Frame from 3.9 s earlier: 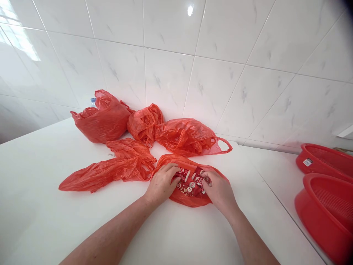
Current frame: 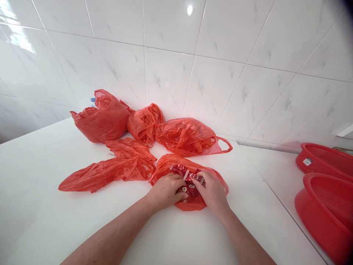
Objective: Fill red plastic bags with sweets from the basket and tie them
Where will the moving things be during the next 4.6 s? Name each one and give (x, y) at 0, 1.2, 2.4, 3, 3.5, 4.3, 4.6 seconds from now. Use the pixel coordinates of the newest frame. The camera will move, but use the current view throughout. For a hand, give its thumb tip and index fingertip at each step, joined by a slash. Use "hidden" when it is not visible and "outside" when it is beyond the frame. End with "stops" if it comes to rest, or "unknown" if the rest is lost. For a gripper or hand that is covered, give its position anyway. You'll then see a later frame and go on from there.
red plastic bag with sweets: (189, 183) (190, 184) (188, 189) (189, 189) (192, 183) (197, 181) (198, 181)
red and white sweet packet: (193, 177) (195, 180) (189, 181) (195, 184) (195, 184) (204, 182) (205, 180)
red and white sweet packet: (179, 170) (179, 170) (179, 170) (179, 170) (179, 170) (187, 172) (187, 171)
dark red patterned sweet packet: (184, 194) (184, 193) (175, 191) (175, 191) (175, 191) hidden hidden
left hand: (187, 195)/(186, 191) (185, 196)/(187, 191) (166, 167)/(165, 160) (160, 165)/(166, 161) (168, 160)/(166, 156) (169, 163)/(167, 155) (167, 166)/(167, 154)
right hand: (196, 180)/(198, 179) (200, 184)/(200, 188) (197, 180)/(192, 182) (214, 176)/(216, 174) (227, 173)/(227, 180) (242, 164)/(243, 166) (259, 167)/(253, 162)

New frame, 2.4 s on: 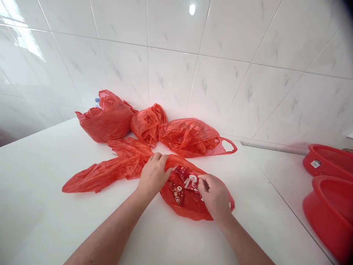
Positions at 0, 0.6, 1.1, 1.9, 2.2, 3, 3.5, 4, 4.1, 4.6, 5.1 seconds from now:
red plastic bag with sweets: (192, 190) (194, 190) (196, 184) (201, 182) (203, 183) (198, 184) (200, 183) (206, 190) (206, 189) (213, 177) (205, 185)
red and white sweet packet: (194, 183) (200, 185) (200, 185) (209, 184) (210, 182) hidden hidden hidden hidden hidden hidden
red and white sweet packet: (181, 173) (181, 173) (181, 173) (192, 173) (192, 172) hidden hidden hidden hidden hidden hidden
left hand: (170, 167)/(169, 160) (164, 166)/(170, 161) (172, 161)/(170, 157) (173, 164)/(171, 155) (171, 167)/(171, 155) (177, 166)/(177, 169) (164, 155)/(170, 156) (174, 170)/(176, 150) (174, 170)/(176, 151) (181, 177)/(183, 174) (186, 181)/(188, 185)
right hand: (201, 182)/(197, 183) (218, 178)/(221, 175) (232, 174)/(232, 182) (248, 166)/(249, 168) (266, 169)/(259, 164) (232, 168)/(227, 165) (264, 169)/(245, 163) (241, 182)/(220, 166) (271, 190)/(230, 160) (255, 170)/(247, 163) (233, 176)/(225, 160)

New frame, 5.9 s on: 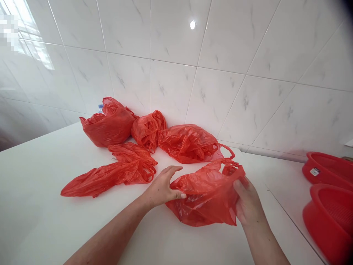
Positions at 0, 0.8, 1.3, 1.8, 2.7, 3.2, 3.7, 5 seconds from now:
red plastic bag with sweets: (206, 197) (205, 190) (202, 195) (198, 206) (198, 220) (196, 221) (195, 219) (197, 213)
left hand: (186, 197)/(183, 170) (173, 169)/(175, 166) (173, 173)/(177, 171) (188, 183)/(192, 179) (197, 203)/(192, 171) (185, 186)/(187, 190) (185, 188)/(187, 191) (186, 188)/(184, 189)
right hand: (234, 178)/(227, 170) (268, 181)/(243, 162) (238, 181)/(238, 183) (233, 183)/(214, 204) (197, 183)/(196, 193) (214, 180)/(194, 182) (198, 195)/(195, 182) (212, 181)/(211, 178)

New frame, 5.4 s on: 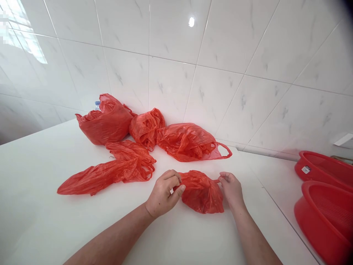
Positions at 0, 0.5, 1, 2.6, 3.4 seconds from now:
red plastic bag with sweets: (202, 193) (195, 212) (137, 149) (67, 159) (67, 159)
empty red plastic bag: (104, 175) (104, 175) (104, 175) (196, 177) (197, 183)
left hand: (182, 186)/(176, 193) (191, 204)/(193, 174) (136, 145)/(139, 144) (154, 169)/(162, 170) (190, 188)/(194, 187)
right hand: (220, 177)/(220, 174) (198, 187)/(194, 184) (200, 181)/(197, 179) (211, 179)/(209, 179) (213, 178)/(212, 182)

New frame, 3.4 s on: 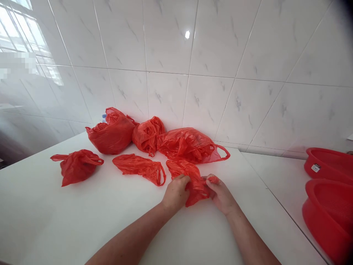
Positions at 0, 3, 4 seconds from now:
empty red plastic bag: (192, 184) (193, 191) (191, 196)
right hand: (207, 179)/(208, 183) (199, 184)/(198, 177) (205, 181)/(204, 187)

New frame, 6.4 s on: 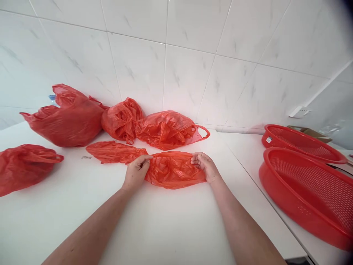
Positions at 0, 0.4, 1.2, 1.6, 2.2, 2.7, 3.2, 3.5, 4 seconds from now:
empty red plastic bag: (174, 170) (177, 171) (178, 171) (177, 171) (177, 182) (175, 180) (172, 179) (172, 179) (169, 173)
left hand: (149, 161)/(152, 159) (150, 162)/(154, 160) (148, 160)/(151, 158) (149, 160)/(151, 157) (168, 192)/(170, 175) (169, 184)/(167, 177) (159, 171)/(159, 160) (163, 170)/(167, 165) (167, 180)/(168, 169)
right hand: (198, 156)/(193, 156) (174, 175)/(171, 164) (172, 184)/(168, 173) (173, 183)/(169, 175) (177, 170)/(174, 161) (180, 166)/(181, 157) (172, 187)/(173, 167) (172, 186)/(173, 167) (218, 162)/(218, 151)

